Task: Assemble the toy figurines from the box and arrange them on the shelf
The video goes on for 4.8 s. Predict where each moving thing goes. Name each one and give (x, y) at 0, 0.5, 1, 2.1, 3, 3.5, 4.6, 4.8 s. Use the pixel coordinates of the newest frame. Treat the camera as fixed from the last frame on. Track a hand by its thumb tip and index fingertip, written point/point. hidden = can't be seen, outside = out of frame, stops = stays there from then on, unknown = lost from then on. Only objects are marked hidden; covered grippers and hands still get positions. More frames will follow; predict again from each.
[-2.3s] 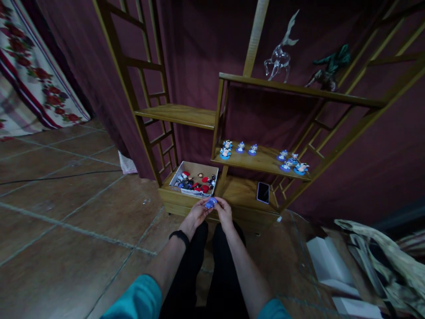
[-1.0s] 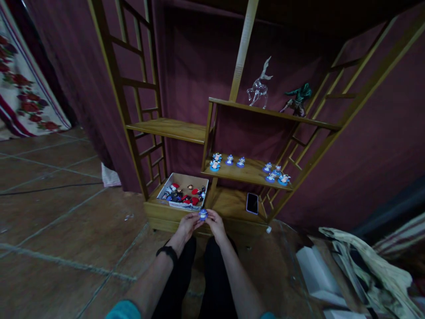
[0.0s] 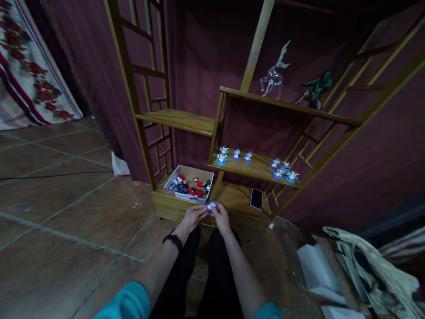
purple and white duck figurine with round base: (211, 206) (213, 206) (211, 208) (214, 206) (210, 207) (211, 206) (216, 207) (224, 196)
right hand: (213, 207)/(212, 204) (212, 208)/(212, 205) (212, 210)/(212, 203) (215, 207)/(216, 202) (211, 211)/(211, 205) (212, 210)/(213, 208) (216, 210)/(217, 204) (226, 197)/(227, 191)

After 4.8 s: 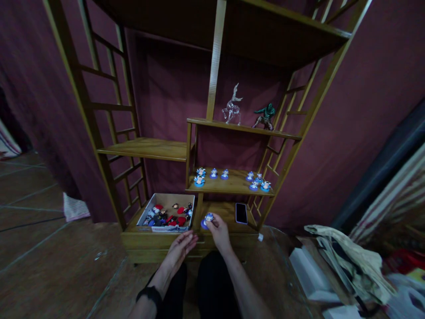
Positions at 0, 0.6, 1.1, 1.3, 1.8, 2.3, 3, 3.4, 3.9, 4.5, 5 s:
purple and white duck figurine with round base: (207, 221) (215, 179) (215, 181) stops
left hand: (193, 238)/(193, 232) (191, 238)/(192, 232) (191, 237)/(192, 232) (191, 237)/(192, 232) (190, 238)/(191, 233) (188, 238)/(189, 233) (164, 237)/(160, 232) (144, 218)/(138, 216) (129, 213)/(124, 209) (132, 209)/(128, 206) (135, 208)/(132, 205)
right hand: (208, 222)/(209, 214) (215, 180)/(215, 174) (214, 185)/(214, 177) (213, 186)/(214, 178) (213, 185)/(214, 178) (213, 186)/(214, 178) (211, 199)/(211, 190) (182, 223)/(175, 220) (161, 220)/(155, 220) (170, 215)/(167, 213) (173, 216)/(169, 217)

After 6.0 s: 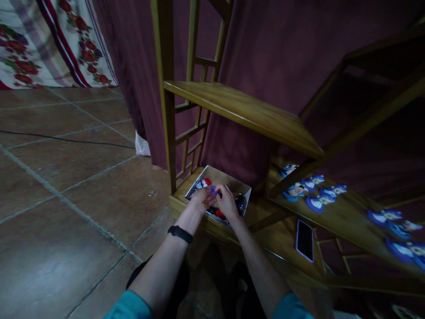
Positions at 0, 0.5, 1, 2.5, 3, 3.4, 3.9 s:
round purple figurine base: (214, 190) (196, 179) (197, 180) (230, 200) stops
left hand: (213, 190)/(213, 187) (194, 180)/(192, 177) (196, 181)/(196, 177) (230, 200)/(230, 199) (230, 200)/(229, 199) (232, 200)/(231, 200) (233, 202)/(232, 203)
right hand: (220, 196)/(215, 192) (200, 197)/(203, 198) unknown

